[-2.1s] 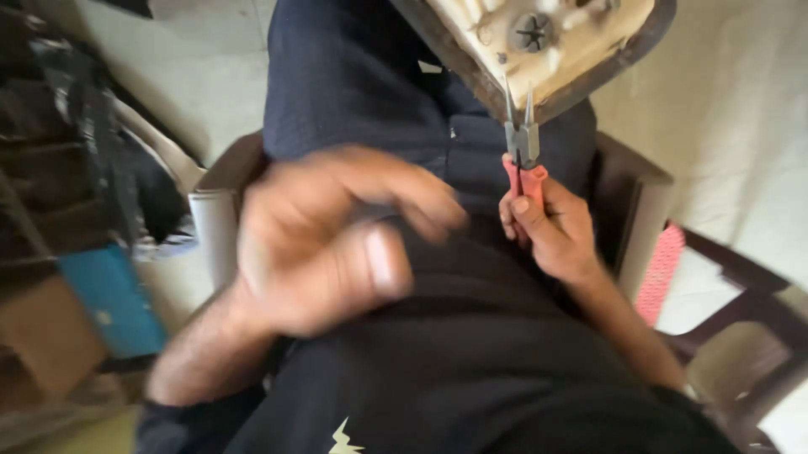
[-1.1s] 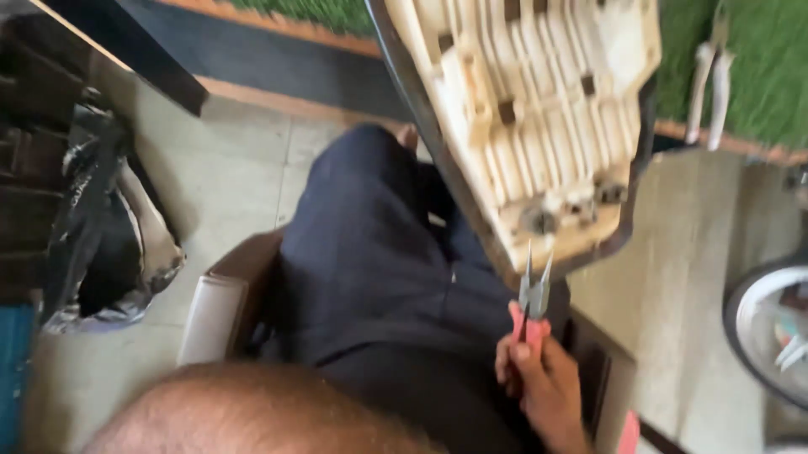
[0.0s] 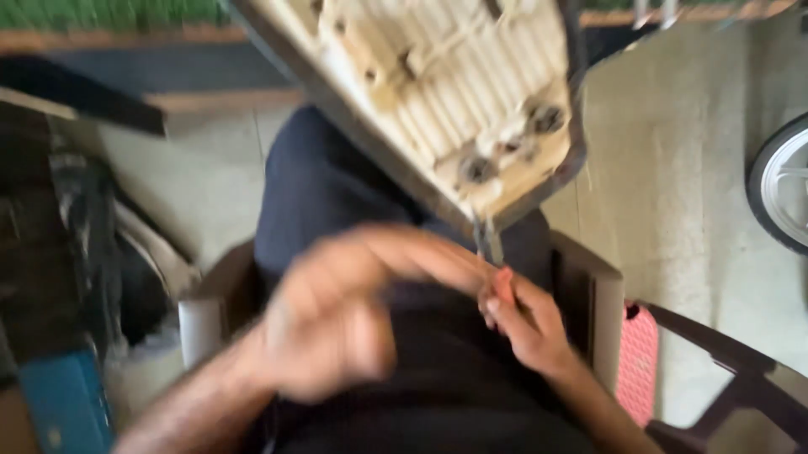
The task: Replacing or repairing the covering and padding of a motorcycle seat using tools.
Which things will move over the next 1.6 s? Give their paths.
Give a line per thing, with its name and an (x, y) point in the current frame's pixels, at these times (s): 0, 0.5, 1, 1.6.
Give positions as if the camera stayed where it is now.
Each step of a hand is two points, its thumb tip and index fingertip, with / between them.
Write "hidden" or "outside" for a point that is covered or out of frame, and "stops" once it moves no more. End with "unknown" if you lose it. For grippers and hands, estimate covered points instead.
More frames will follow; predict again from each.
motorcycle seat with cream plastic base: (442, 82) (423, 29) (424, 33) (466, 39)
red-handled needle-nose pliers: (497, 271) (471, 223) (465, 200) (476, 246)
left hand: (365, 260)/(399, 237) (390, 102)/(394, 85) (394, 132)/(399, 115) (386, 145)/(386, 98)
right hand: (497, 286)/(483, 267) (480, 264)/(477, 214) (474, 244)/(471, 191) (499, 280)/(483, 230)

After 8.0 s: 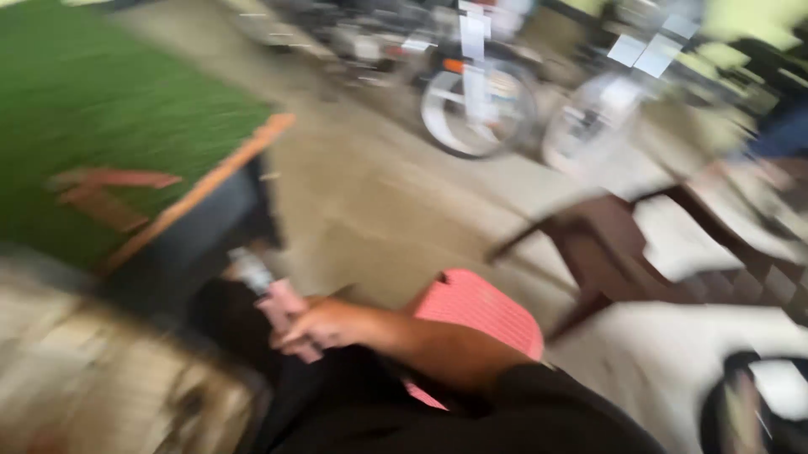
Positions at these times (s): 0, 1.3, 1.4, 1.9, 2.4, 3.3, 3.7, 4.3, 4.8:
motorcycle seat with cream plastic base: hidden (97, 429) (30, 349) (23, 349) (45, 341) (120, 346) (139, 347) (83, 342) (6, 290)
pale pink-handled combination pliers: (278, 303) (242, 327) (258, 302) (294, 304) (290, 321) (279, 320) (293, 304) (301, 302) (244, 329)
right hand: (289, 334)/(271, 326) (272, 362)/(254, 358) (293, 341)/(259, 317) (334, 292)/(282, 291) (313, 311)/(270, 312) (305, 295)/(268, 307) (330, 281)/(281, 282) (315, 320)/(304, 312) (257, 351)/(245, 342)

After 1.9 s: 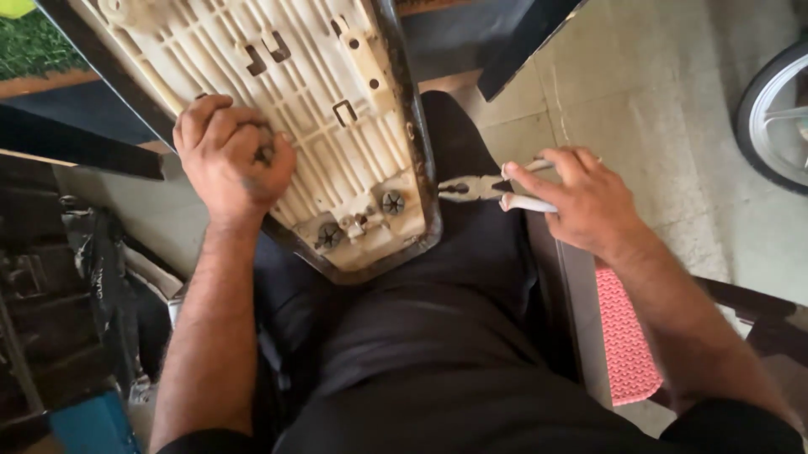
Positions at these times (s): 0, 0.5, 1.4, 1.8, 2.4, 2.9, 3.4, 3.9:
motorcycle seat with cream plastic base: (278, 95) (290, 98) (331, 136) (342, 146) (317, 115) (296, 36) stops
pale pink-handled combination pliers: (505, 189) (500, 201) (484, 195) (489, 189) (499, 191) (458, 183) (469, 145) (511, 132)
left hand: (270, 136)/(262, 150) (270, 133)/(268, 143) (272, 141)/(273, 143) (275, 149)/(275, 148) (288, 137)/(263, 126) (368, 186)/(357, 176) (70, 53)/(70, 53) outside
right hand: (547, 202)/(508, 170) (524, 207)/(491, 182) (523, 187)/(482, 176) (538, 189)/(495, 162) (503, 215)/(493, 202) (458, 209)/(448, 195) (469, 185)/(451, 157) (510, 168)/(497, 143)

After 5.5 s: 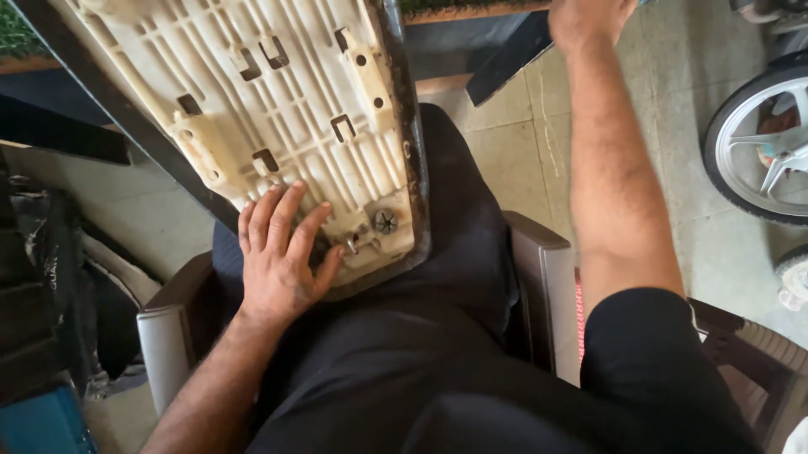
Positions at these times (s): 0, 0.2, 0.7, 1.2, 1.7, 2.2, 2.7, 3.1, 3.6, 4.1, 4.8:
motorcycle seat with cream plastic base: (271, 107) (277, 108) (271, 107) (282, 106) (320, 111) (325, 114) (318, 110) (308, 108) (290, 88) (294, 81) (311, 107)
red-handled needle-nose pliers: hidden hidden hidden hidden (487, 230) (466, 209) (469, 207) (463, 221) (449, 213) (454, 212) (485, 188)
left hand: (337, 249)/(324, 205) (337, 241)/(321, 201) (335, 243)/(317, 204) (335, 238)/(318, 197) (286, 148)/(237, 95) (266, 145)/(266, 121) (259, 143)/(262, 134) (259, 144)/(264, 137) (251, 138)/(257, 134) (252, 134)/(260, 132) (257, 146)/(259, 138)

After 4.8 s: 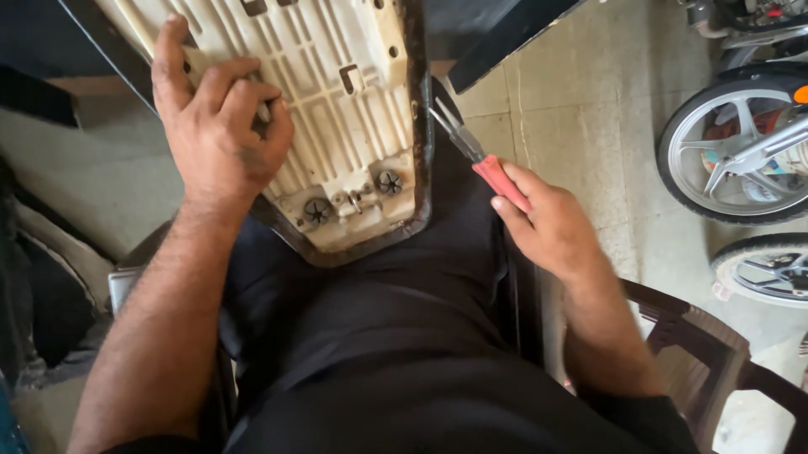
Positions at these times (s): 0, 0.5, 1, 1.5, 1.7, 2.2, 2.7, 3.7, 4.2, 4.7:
red-handled needle-nose pliers: (482, 161) (470, 163) (473, 160) (472, 150) (470, 147) (463, 182) (443, 186) (439, 184) (437, 194) (439, 196)
right hand: (494, 201)/(500, 160) (496, 201)/(496, 177) (498, 202)/(506, 184) (493, 184)/(509, 189) (488, 181)/(481, 179) (472, 217)/(490, 215) (445, 216)/(458, 204) (439, 215)/(455, 209) (435, 225)/(444, 211) (436, 225)/(447, 205)

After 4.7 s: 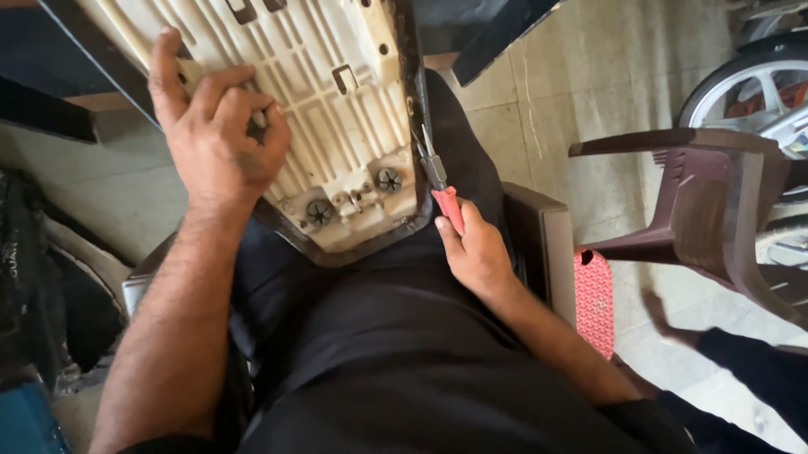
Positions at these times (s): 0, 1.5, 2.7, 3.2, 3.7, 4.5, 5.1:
motorcycle seat with cream plastic base: (290, 88) (301, 94) (285, 71) (289, 67) (302, 75) (303, 92) (315, 105)
pale pink-handled combination pliers: hidden hidden hidden hidden (630, 33) (499, 143) (482, 152)
left hand: (253, 113)/(258, 111) (259, 110)/(262, 108) (261, 100)/(259, 106) (266, 99)/(261, 112) (273, 105)/(271, 103) (269, 106)/(267, 113) (269, 116)/(269, 115)

